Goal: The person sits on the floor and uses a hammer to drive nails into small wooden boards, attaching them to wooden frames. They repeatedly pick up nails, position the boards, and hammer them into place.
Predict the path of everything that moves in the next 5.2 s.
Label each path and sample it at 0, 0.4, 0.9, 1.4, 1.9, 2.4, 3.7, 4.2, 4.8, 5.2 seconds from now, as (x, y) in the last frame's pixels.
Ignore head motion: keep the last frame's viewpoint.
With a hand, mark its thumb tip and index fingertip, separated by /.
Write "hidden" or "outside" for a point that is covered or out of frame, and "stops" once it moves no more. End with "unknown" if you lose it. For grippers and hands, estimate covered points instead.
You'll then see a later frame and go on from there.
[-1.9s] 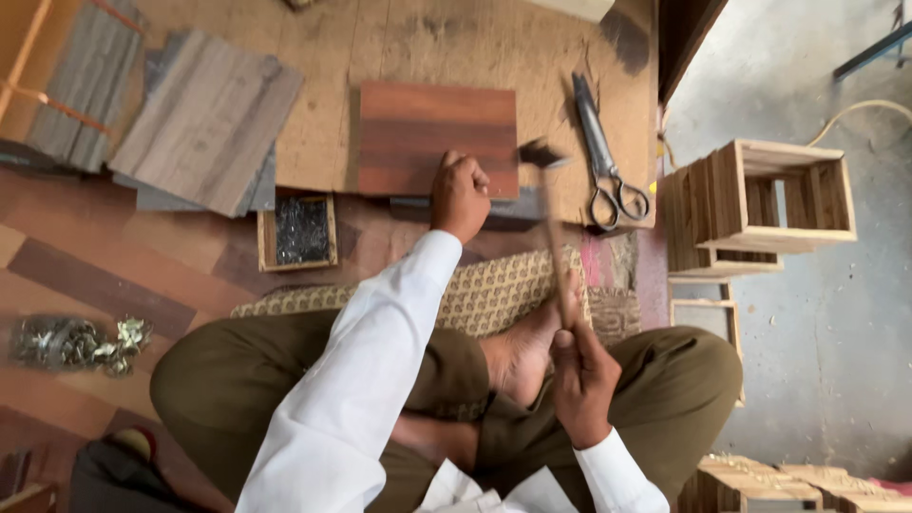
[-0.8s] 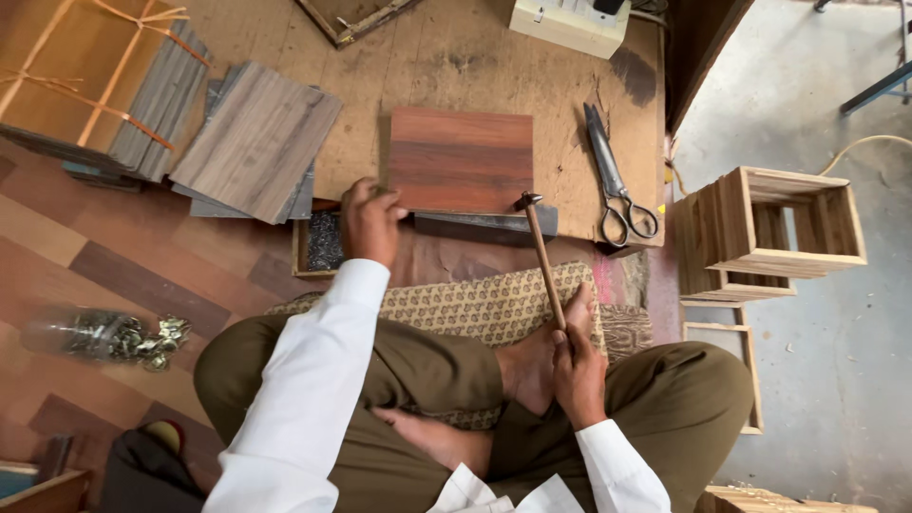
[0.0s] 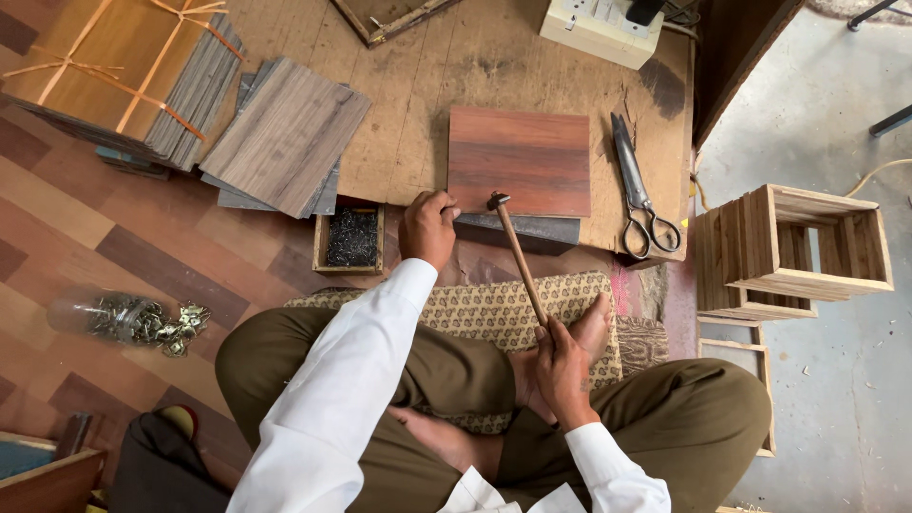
hammer with wooden handle: (520, 262) (511, 262) (512, 262) (511, 263) (519, 262) (516, 263) (539, 247) (533, 242) (531, 235) (546, 252)
left hand: (455, 210)/(451, 204) (351, 251)/(352, 233) (352, 243)/(356, 237) (373, 208)/(371, 200) (453, 200)/(457, 200) (462, 208)/(466, 205) (473, 207)/(474, 208) (476, 204)/(479, 207) (459, 203)/(470, 199) (458, 202)/(468, 196)
right hand: (542, 330)/(552, 318) (528, 332)/(534, 309) (523, 326)/(527, 315) (522, 328)/(529, 316) (539, 329)/(546, 316) (537, 337)/(544, 324) (568, 328)/(571, 307) (567, 328)/(571, 308) (566, 324)/(572, 305) (560, 329)/(565, 312)

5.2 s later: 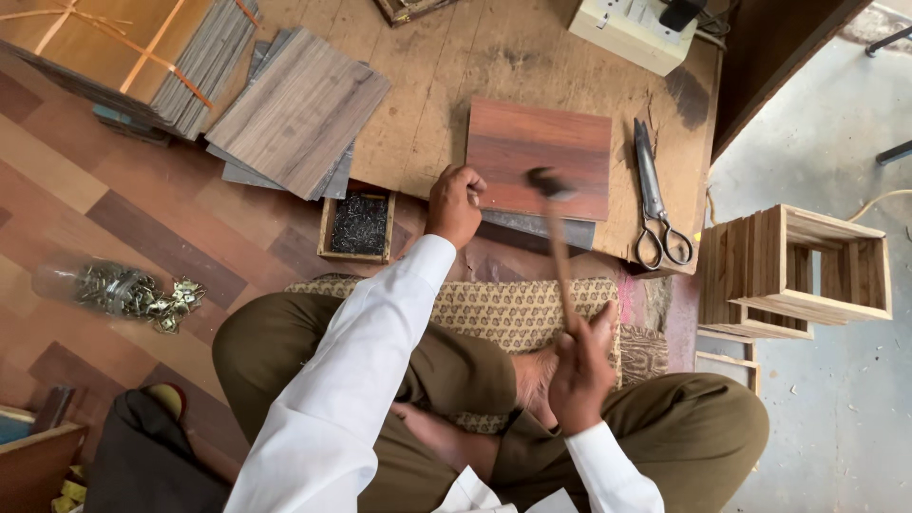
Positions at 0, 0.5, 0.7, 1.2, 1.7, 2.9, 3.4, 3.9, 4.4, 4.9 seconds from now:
hammer with wooden handle: (560, 256) (530, 252) (528, 264) (548, 272) (518, 394) stops
reddish-brown wooden board: (539, 160) (539, 160) (539, 160) (539, 160) (540, 188) (503, 189) (523, 175) (528, 176) stops
left hand: (466, 195)/(477, 189) (464, 195)/(475, 190) (466, 196)/(474, 189) (464, 193)/(469, 179) (468, 237)/(456, 210) (416, 171)/(405, 160) (450, 193)/(447, 185) (461, 197)/(459, 196) (479, 197)/(481, 196) (452, 190)/(452, 194)
right hand: (561, 332)/(567, 316) (561, 329)/(570, 308) (559, 326)/(566, 307) (552, 353)/(549, 344) (532, 363)/(539, 339) (523, 279)/(540, 263) (587, 231)/(591, 223) (595, 226)/(600, 224) (616, 224)/(619, 216) (607, 226)/(610, 217)

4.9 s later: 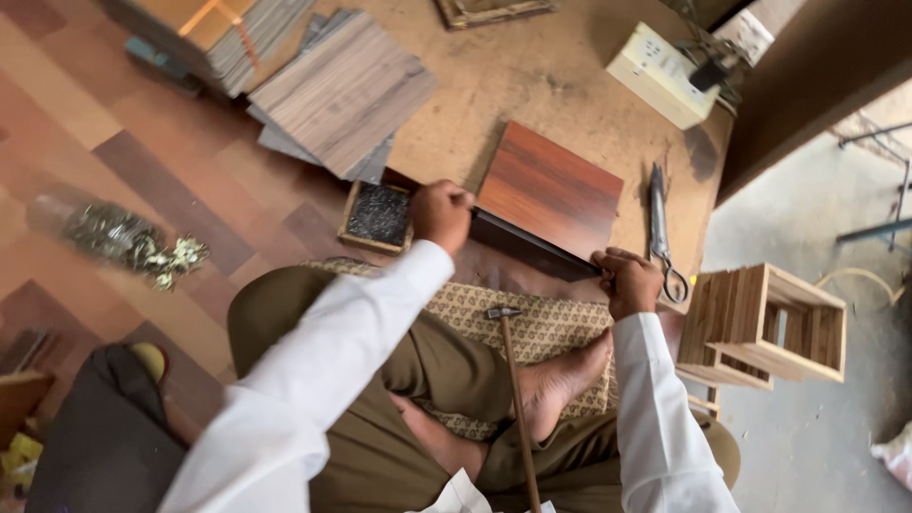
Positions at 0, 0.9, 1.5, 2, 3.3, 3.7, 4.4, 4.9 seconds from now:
hammer with wooden handle: (516, 396) (516, 396) (516, 396) (516, 396) (599, 315) (614, 317) (591, 311) (581, 307)
reddish-brown wooden board: (550, 194) (535, 188) stops
left hand: (465, 197)/(465, 200) (367, 216)/(364, 214) (525, 230)/(530, 234) (540, 238)/(546, 240) (548, 245)/(551, 250) (536, 238)/(551, 227) (540, 237)/(553, 227) (476, 217)/(476, 200)
right hand: (604, 257)/(608, 248) (579, 253)/(584, 249) (569, 247)/(574, 246) (539, 314)/(540, 310) (556, 374)/(565, 362) (566, 375)/(575, 362) (566, 373)/(572, 364) (551, 360)/(554, 352)

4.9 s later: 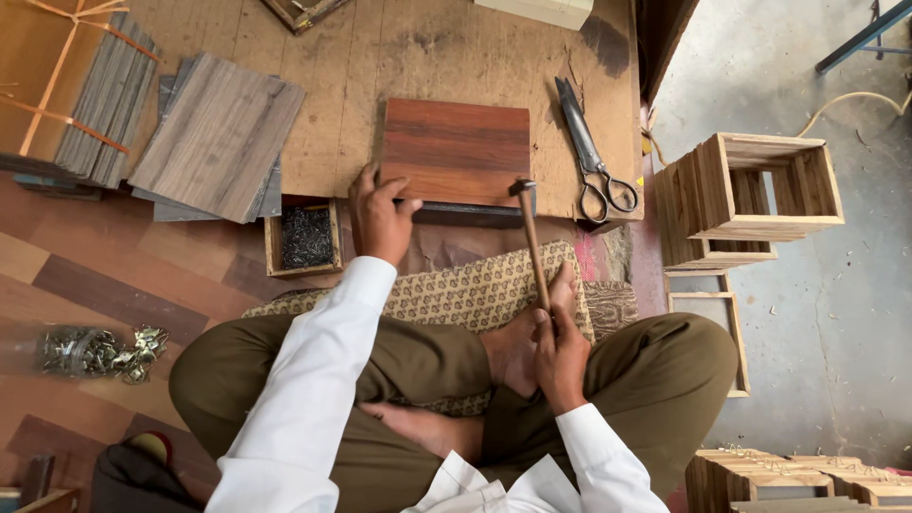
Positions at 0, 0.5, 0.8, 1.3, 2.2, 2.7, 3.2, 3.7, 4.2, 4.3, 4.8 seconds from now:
hammer with wooden handle: (536, 254) (497, 244) (504, 245) (504, 242) (495, 244) (495, 245) (494, 247) (497, 248) (497, 249) (497, 248) (483, 242)
reddish-brown wooden board: (456, 152) (472, 148) (480, 147) stops
left hand: (420, 201)/(414, 186) (433, 205)/(423, 183) (363, 221)/(365, 211) (328, 250)/(331, 246) (315, 222)/(320, 227) (416, 185)/(420, 187) (426, 192)/(425, 192) (416, 178)/(416, 180) (431, 195)/(431, 195) stops
right hand: (541, 311)/(544, 302) (515, 304)/(522, 291) (521, 301)/(528, 288) (524, 303)/(532, 291) (513, 301)/(520, 290) (511, 302)/(520, 291) (511, 308)/(520, 296) (514, 308)/(521, 296) (516, 310)/(524, 297) (515, 310)/(523, 298) (513, 308)/(520, 290)

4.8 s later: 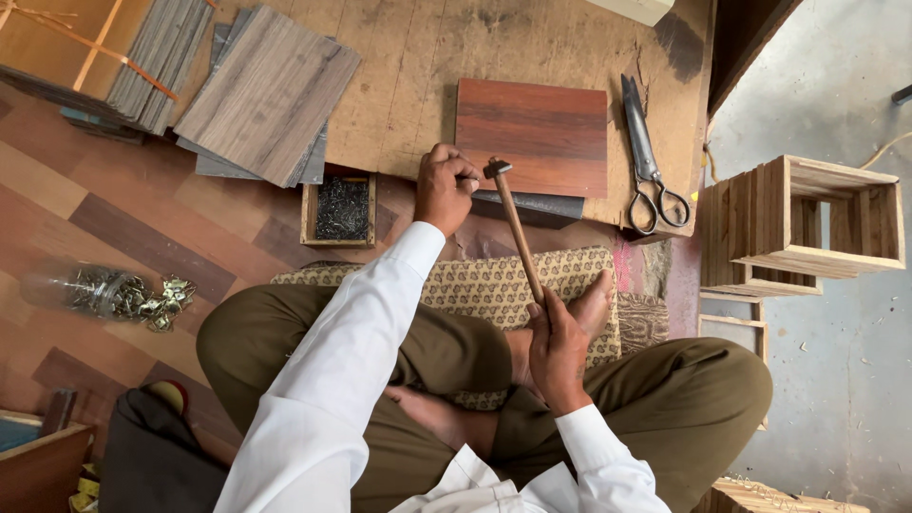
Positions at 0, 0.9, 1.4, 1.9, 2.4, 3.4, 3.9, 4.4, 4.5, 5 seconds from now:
hammer with wooden handle: (519, 238) (511, 239) (558, 244) (512, 326) (510, 349) (501, 329) (501, 327) (505, 325) (504, 321) (545, 293)
reddish-brown wooden board: (532, 138) (532, 138) (532, 138) (532, 138) (527, 137) (505, 117) stops
left hand: (472, 182)/(475, 179) (464, 173)/(467, 168) (456, 174)/(466, 162) (457, 176)/(459, 156) (540, 176)/(539, 183) (479, 187)/(498, 168) (379, 193)/(386, 183) (348, 221)/(355, 216) (347, 218)/(355, 214) (358, 184)/(361, 177)
right hand: (536, 307)/(545, 289) (548, 294)/(557, 276) (552, 297)/(559, 278) (534, 380)/(520, 379) (512, 365)/(503, 371) (510, 365)/(500, 372) (512, 366)/(500, 369) (515, 367)/(504, 371) (514, 367)/(504, 369) (539, 348)/(527, 347)

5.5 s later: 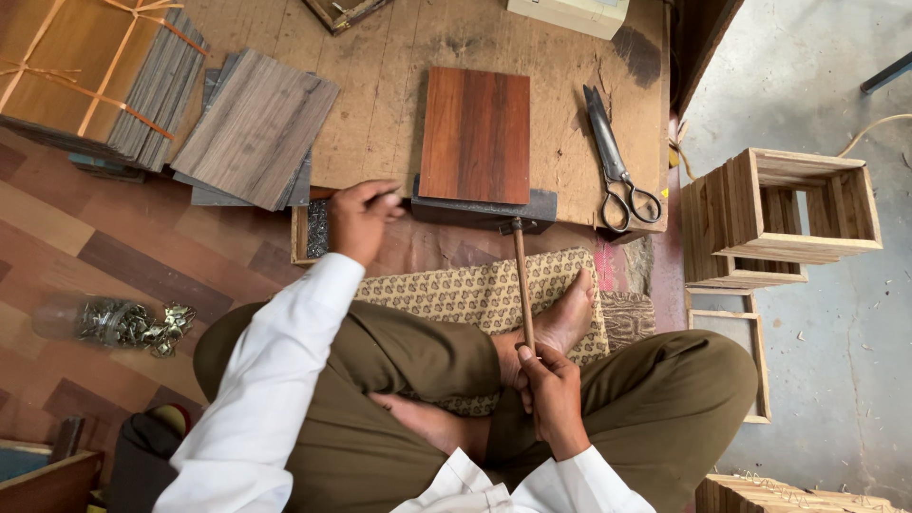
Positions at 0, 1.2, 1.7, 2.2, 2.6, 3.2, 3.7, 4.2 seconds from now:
hammer with wooden handle: (524, 296) (564, 266) (523, 259) (546, 245) (564, 259) (554, 259) (507, 349) (503, 367)
reddish-brown wooden board: (476, 135) (476, 135) (476, 135) (476, 135) (476, 135) (476, 135) (477, 135) (502, 162)
left hand: (395, 197)/(399, 185) (477, 197)/(480, 196) (480, 197)/(481, 197) (465, 195)/(473, 178) (467, 192)/(476, 177) (465, 193)/(475, 177) (458, 189)/(435, 156) (476, 208)/(460, 185)
right hand: (524, 348)/(516, 346) (557, 334)/(550, 328) (545, 326)/(555, 310) (556, 323)/(568, 301) (561, 322)/(568, 306) (561, 320)/(572, 299) (525, 407)/(511, 406) (534, 303)/(532, 286)

